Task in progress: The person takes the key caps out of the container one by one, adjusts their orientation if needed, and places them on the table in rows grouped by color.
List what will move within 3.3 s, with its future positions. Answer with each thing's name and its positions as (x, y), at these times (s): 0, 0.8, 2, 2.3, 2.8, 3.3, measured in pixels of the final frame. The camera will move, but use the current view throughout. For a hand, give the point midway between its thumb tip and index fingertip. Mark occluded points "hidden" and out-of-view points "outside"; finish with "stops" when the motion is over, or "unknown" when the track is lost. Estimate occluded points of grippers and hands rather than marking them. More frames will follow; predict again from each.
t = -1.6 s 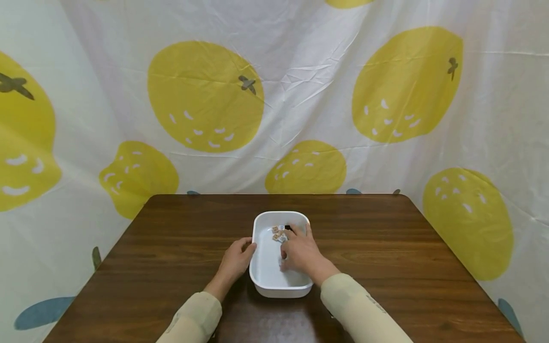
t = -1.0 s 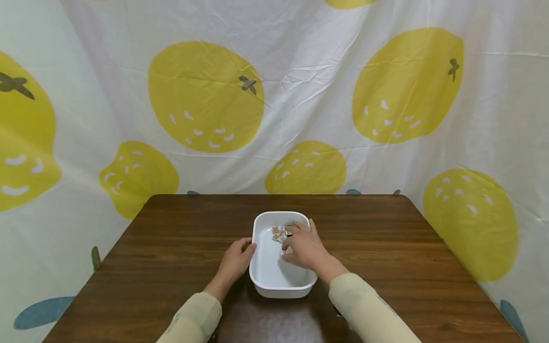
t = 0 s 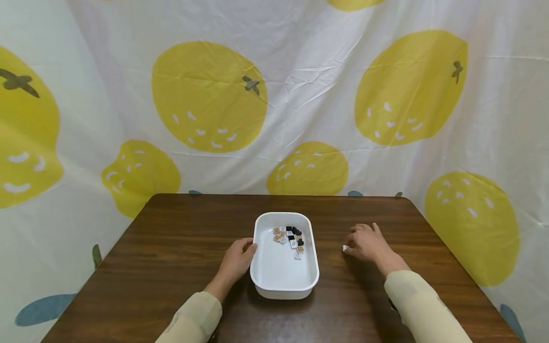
right hand: (344, 243) (341, 248) (339, 242) (335, 236) (324, 230) (318, 228)

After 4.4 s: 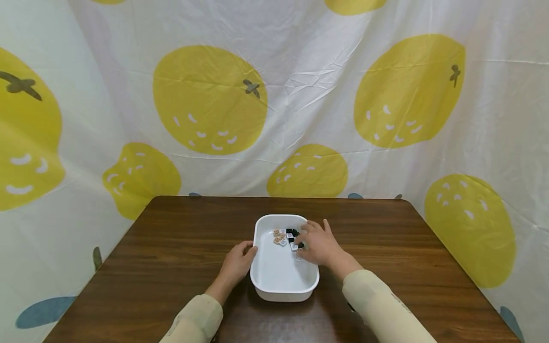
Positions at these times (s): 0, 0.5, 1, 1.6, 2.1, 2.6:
small white keycap: (298, 258) hidden hidden (295, 253) (293, 240) hidden

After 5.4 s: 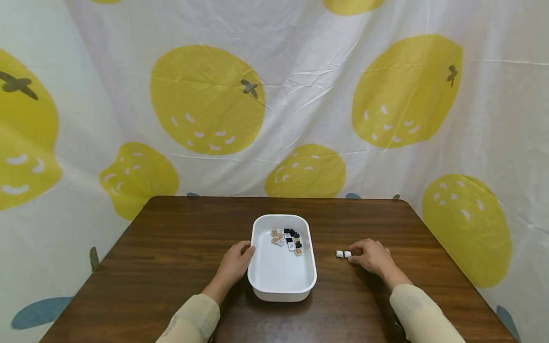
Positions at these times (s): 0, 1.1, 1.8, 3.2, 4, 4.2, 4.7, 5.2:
wide white keycap: (292, 247) (292, 247) (292, 247) (284, 249) (282, 232) (289, 222) (313, 212) (329, 211)
right hand: (348, 249) (322, 228) (298, 234) (288, 247) (286, 232) (291, 222) (313, 212) (328, 212)

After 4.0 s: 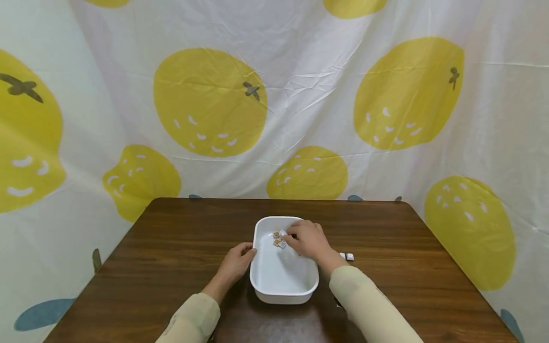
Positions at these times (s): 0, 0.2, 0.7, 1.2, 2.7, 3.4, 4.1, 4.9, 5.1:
wide white keycap: (284, 234) (291, 224) (315, 214) (331, 213) (365, 235) (364, 245) (362, 256) stops
right hand: (287, 233) (292, 224) (314, 214) (330, 214) (363, 233) (364, 247) (363, 250) stops

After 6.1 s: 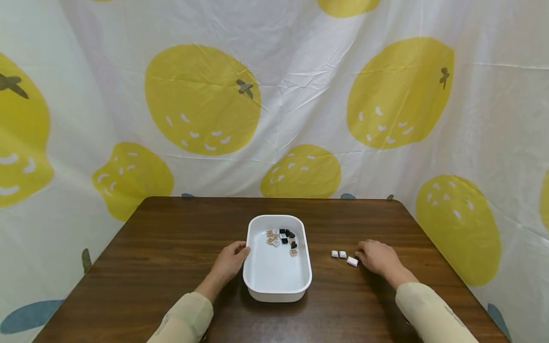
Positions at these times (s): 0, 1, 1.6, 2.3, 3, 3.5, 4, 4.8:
right hand: (357, 248) (347, 261) (351, 257) (355, 253) stops

